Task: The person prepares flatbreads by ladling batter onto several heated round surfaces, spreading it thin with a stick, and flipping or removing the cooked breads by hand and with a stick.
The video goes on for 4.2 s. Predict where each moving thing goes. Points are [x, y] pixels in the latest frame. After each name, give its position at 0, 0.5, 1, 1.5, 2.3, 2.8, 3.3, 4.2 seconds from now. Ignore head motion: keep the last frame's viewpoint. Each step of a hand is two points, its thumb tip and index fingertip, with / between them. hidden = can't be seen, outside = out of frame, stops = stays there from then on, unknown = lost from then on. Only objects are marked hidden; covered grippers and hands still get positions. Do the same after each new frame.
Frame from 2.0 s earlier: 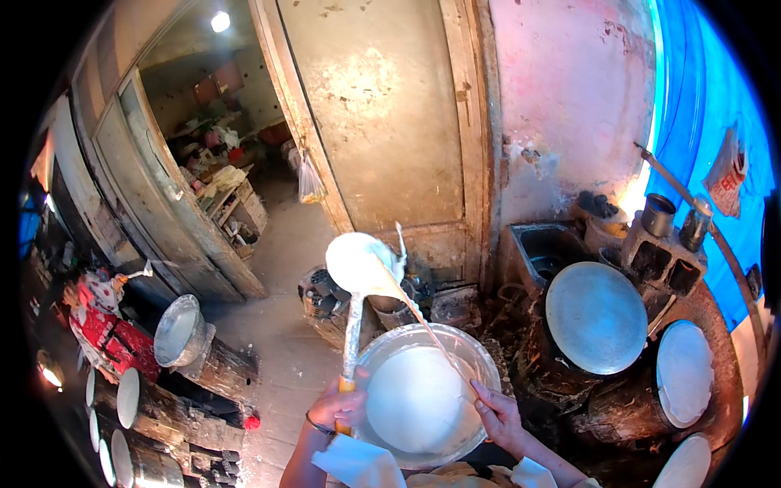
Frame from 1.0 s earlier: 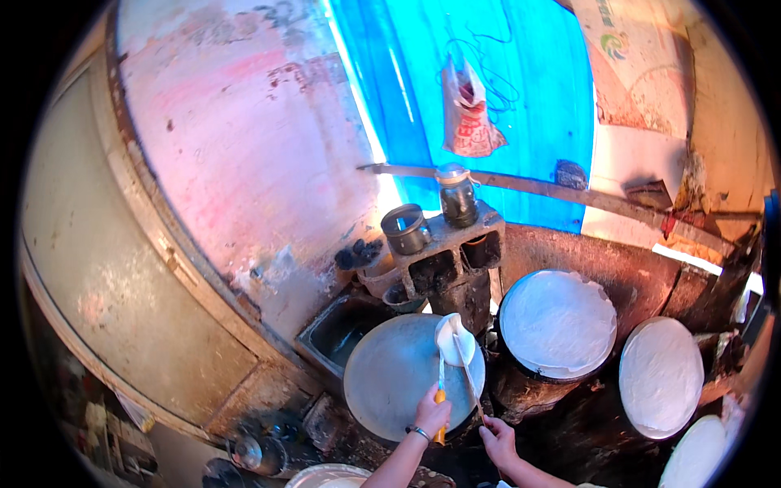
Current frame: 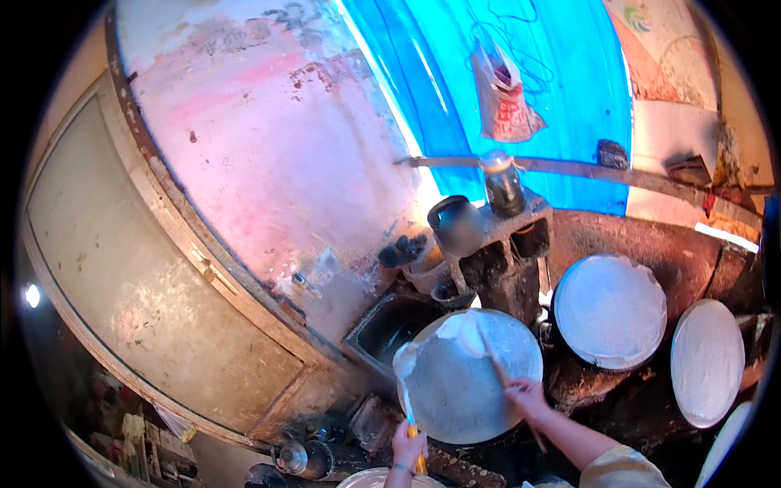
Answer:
metal ladle with yellow handle: [406, 396] [382, 450] [390, 470] [373, 474] [356, 478] [382, 479] outside outside
long flat wooden spreading stick: [504, 378] [474, 379] [486, 342] [494, 378] [485, 395] [510, 399] [444, 422] [520, 425]
left hand: [426, 435]/[418, 418] outside outside/[427, 481] outside/[416, 484] outside outside outside outside
right hand: [502, 393]/[502, 387] [510, 393]/[508, 387] [529, 352]/[525, 349] [533, 371]/[530, 369] [534, 378]/[525, 380] [561, 380]/[552, 380] [457, 443]/[452, 429] [522, 447]/[520, 454]

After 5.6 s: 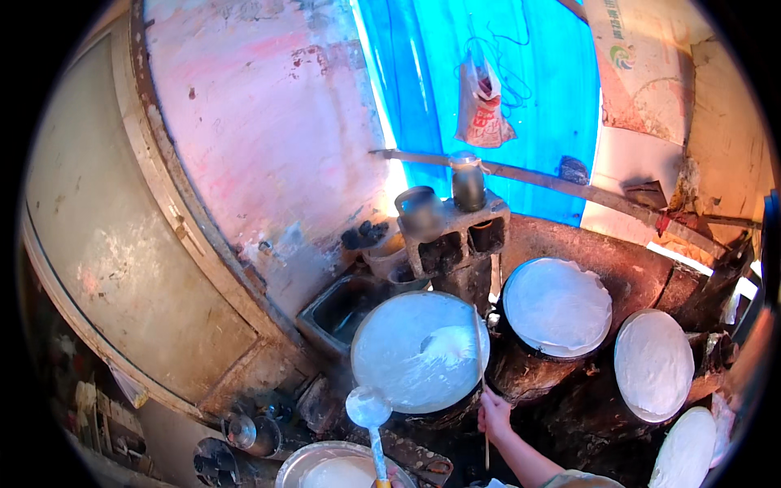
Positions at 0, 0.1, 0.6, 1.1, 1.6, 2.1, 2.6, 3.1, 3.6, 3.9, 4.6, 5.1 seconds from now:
metal ladle with yellow handle: [375, 438] [380, 434] [412, 369] [391, 396] [357, 414] [320, 482] [303, 433] [467, 385] [551, 353] [543, 365] [626, 410] hidden
long flat wooden spreading stick: [482, 378] [459, 400] [453, 397] [424, 384] [412, 412] [505, 336] [468, 420] [663, 393] [699, 350] [701, 324] hidden hidden
left hand: outside [393, 483]/outside [437, 411]/[427, 398] [408, 424]/[406, 427] [366, 440]/[374, 435] outside [315, 476]/[321, 487] [457, 430]/[471, 425] [535, 392]/[547, 388] [526, 405]/[536, 404] [597, 444]/[608, 440] outside
right hand: [480, 397]/[477, 389] [463, 417]/[460, 407] [482, 420]/[473, 414] [450, 416]/[439, 409] [439, 431]/[433, 421] [505, 352]/[507, 347] [464, 440]/[470, 426] [652, 405]/[649, 409] [678, 388]/[675, 394] [678, 372]/[675, 378] unknown

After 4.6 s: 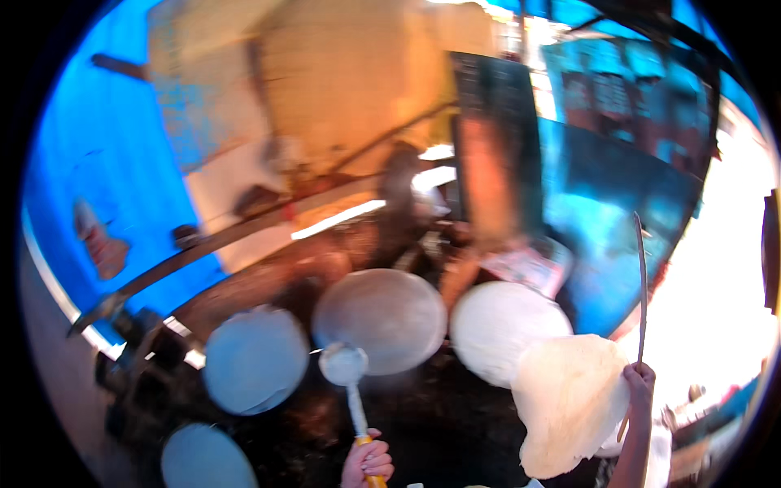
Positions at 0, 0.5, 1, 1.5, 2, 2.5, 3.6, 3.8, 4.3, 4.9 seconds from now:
metal ladle with yellow handle: [354, 400] [519, 376] [515, 376] [347, 415] [284, 464] [267, 418] [241, 350] [223, 351] [239, 368] [229, 433]
long flat wooden spreading stick: [642, 323] [703, 370] [616, 463] [599, 384] [358, 345] [342, 308] hidden hidden [303, 384] [283, 443]
thin round flatbread: [567, 400] [692, 422] [649, 453] [649, 453] hidden hidden hidden hidden hidden hidden
dark oiling pad: hidden hidden hidden hidden hidden hidden hidden [442, 239] [432, 238] [296, 302]
left hand: [367, 442]/[369, 433] [503, 413]/[513, 412] [497, 407]/[498, 410] [364, 449]/[367, 441] outside [299, 451]/[297, 441] [273, 397]/[280, 394] [263, 394]/[268, 389] [257, 398]/[263, 394] [256, 458]/[260, 450]
right hand: [626, 368]/[626, 374] [705, 406]/[706, 408] [607, 481]/[608, 483] [589, 405]/[587, 395] [395, 371]/[381, 353] [376, 313]/[362, 310] [439, 229]/[454, 218] [443, 242]/[449, 230] [425, 244]/[428, 235] [299, 307]/[293, 295]

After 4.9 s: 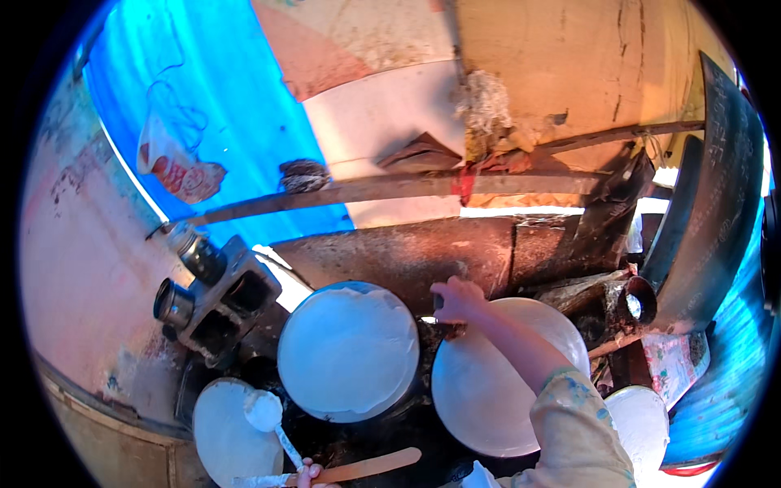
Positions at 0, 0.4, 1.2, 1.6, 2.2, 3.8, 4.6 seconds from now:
metal ladle with yellow handle: [282, 438] [273, 434] [336, 384] [306, 413] [258, 442] [268, 485] outside
long flat wooden spreading stick: [336, 473] [314, 467] [390, 440] [373, 449] [301, 476] outside outside
dark oiling pad: [441, 305] [425, 415] [587, 362] [496, 292] [431, 371] hidden hidden
left hand: [298, 473]/[307, 473] [291, 461]/[295, 455] [340, 418]/[344, 424] [318, 444]/[326, 442] [279, 470]/[284, 469] outside outside
right hand: [441, 314]/[440, 293] [432, 431]/[419, 410] [602, 356]/[620, 342] [491, 283]/[494, 258] [429, 385]/[423, 354] [482, 350]/[484, 322] outside

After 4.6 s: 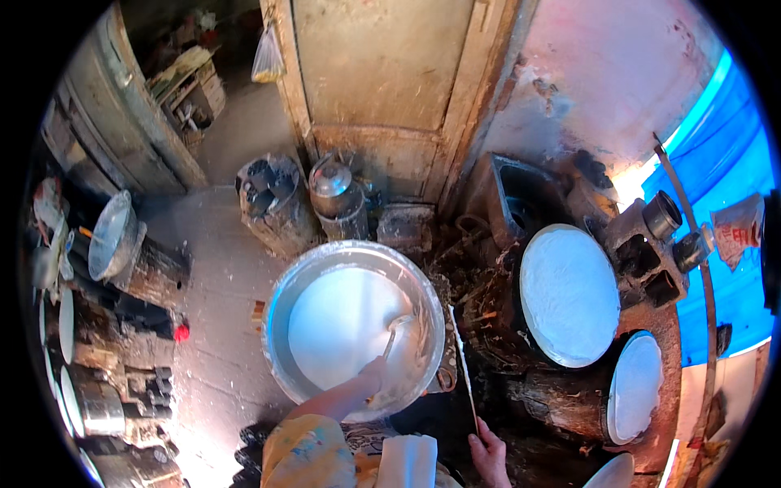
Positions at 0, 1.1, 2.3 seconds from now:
metal ladle with yellow handle: [390, 344] [305, 325] outside
long flat wooden spreading stick: [466, 378] [413, 320] outside
left hand: [387, 375]/[383, 364] [312, 405]/[323, 386] outside
right hand: [471, 436]/[478, 418] [457, 420]/[455, 395] outside

